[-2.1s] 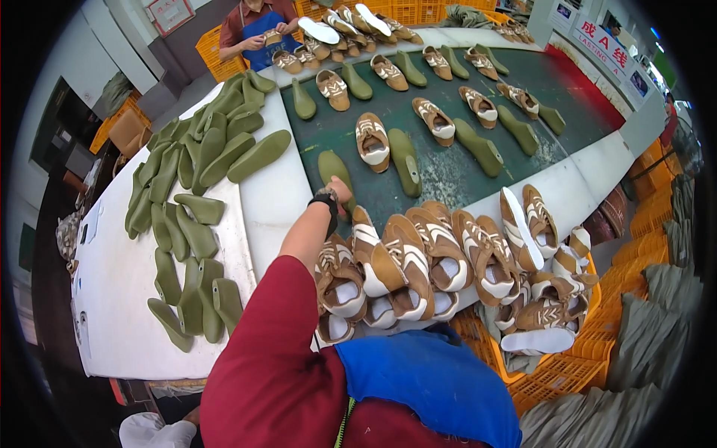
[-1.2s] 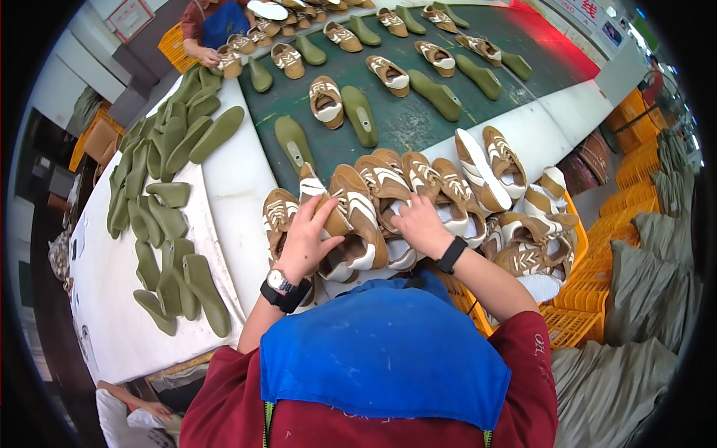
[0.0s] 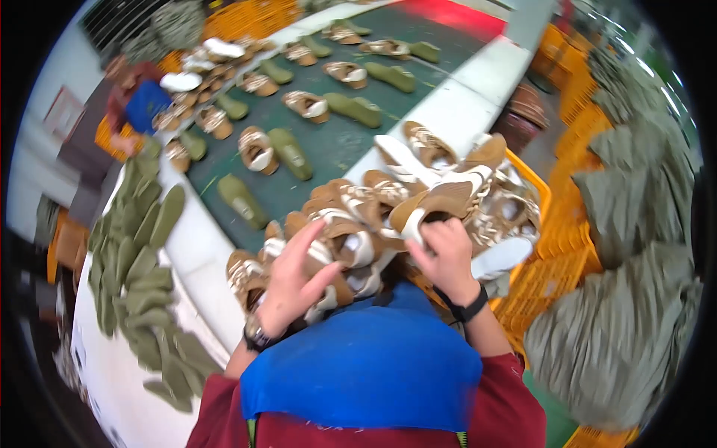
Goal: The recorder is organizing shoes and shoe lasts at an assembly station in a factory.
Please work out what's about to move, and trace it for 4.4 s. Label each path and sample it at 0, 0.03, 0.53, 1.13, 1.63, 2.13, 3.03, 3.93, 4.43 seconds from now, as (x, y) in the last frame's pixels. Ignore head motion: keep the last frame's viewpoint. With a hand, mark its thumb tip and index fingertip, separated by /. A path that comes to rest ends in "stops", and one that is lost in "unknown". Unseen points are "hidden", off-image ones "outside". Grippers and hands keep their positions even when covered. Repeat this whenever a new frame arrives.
brown and white sneaker: (446, 196) (427, 197) (308, 230) (300, 232) (259, 197) (212, 184) (228, 175) stops
green shoe last: (196, 352) (196, 352) (196, 352) (196, 352) (196, 352) (196, 352) (196, 351) (211, 243) (211, 243)
green shoe last: (186, 359) (186, 359) (186, 359) (186, 359) (186, 359) (186, 359) (186, 359) (186, 359) (193, 340)
left hand: (336, 272)/(320, 222) (345, 267)/(322, 207) (299, 249)/(278, 221) (309, 267)/(267, 217) (269, 266)/(250, 248) (225, 197)/(214, 191) (210, 351)/(193, 354) (191, 269)/(188, 258) (210, 332)/(209, 323)
right hand: (419, 241)/(427, 233) (401, 257)/(409, 246) (331, 246)/(324, 210) (329, 228)/(329, 217) (343, 222)/(336, 194) (489, 222)/(488, 218) (424, 211)/(422, 209) (419, 227)/(417, 225) (408, 223)/(406, 221)

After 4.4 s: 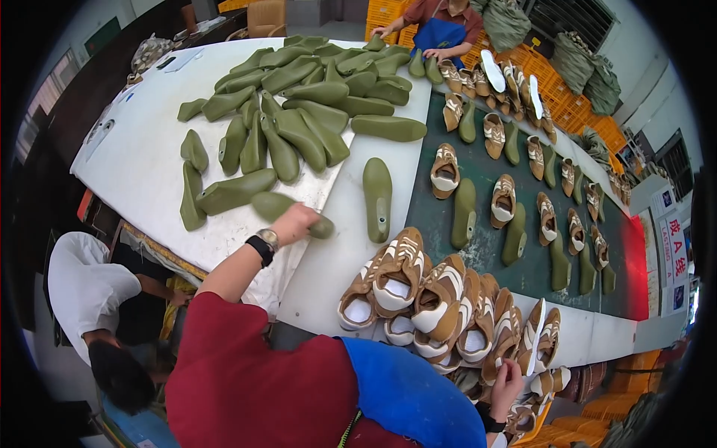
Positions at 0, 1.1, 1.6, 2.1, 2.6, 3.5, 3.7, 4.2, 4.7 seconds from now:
green shoe last: (290, 214) (368, 180) (376, 195) stops
brown and white sneaker: (494, 436) (494, 436) (494, 436) (488, 433) (558, 431) (534, 364) stops
brown and white sneaker: (518, 417) (518, 417) (518, 417) (518, 417) (518, 417) (518, 417) (512, 409) (530, 406) (563, 358)
left hand: (309, 228)/(318, 224) (398, 223)/(400, 202) (425, 299)/(448, 282) (443, 395)/(467, 383) (515, 419)/(526, 398) (430, 310)/(429, 279) (424, 311)/(423, 281) (494, 368)/(507, 355) (476, 372)/(487, 358)
right hand: (506, 366)/(505, 363) (500, 389)/(502, 386) (422, 423)/(435, 427) (477, 430)/(484, 438) (534, 425)/(554, 409) (517, 381)/(528, 367) (515, 403)/(522, 397) (517, 425)/(526, 420) (543, 360)/(545, 354)

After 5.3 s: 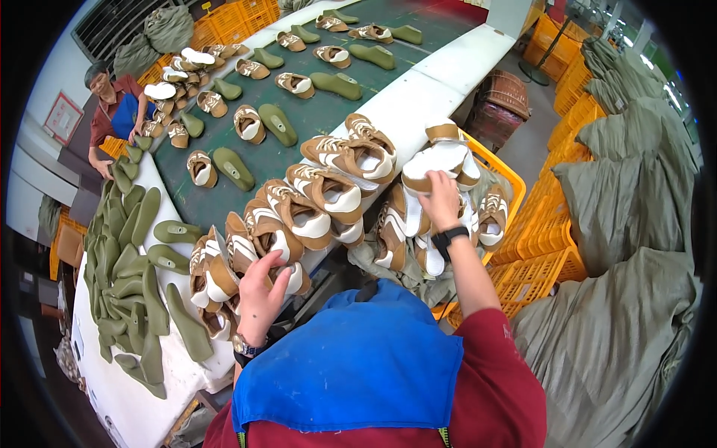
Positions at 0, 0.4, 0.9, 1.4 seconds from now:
brown and white sneaker: (434, 166) (372, 201) (317, 200) (267, 225)
left hand: (286, 272)/(279, 253) (354, 230)/(345, 197) (327, 235)/(322, 203) (275, 253)/(274, 225)
right hand: (424, 199)/(429, 178) (403, 270)/(387, 260) (348, 281)/(350, 263) (417, 221)/(428, 219)

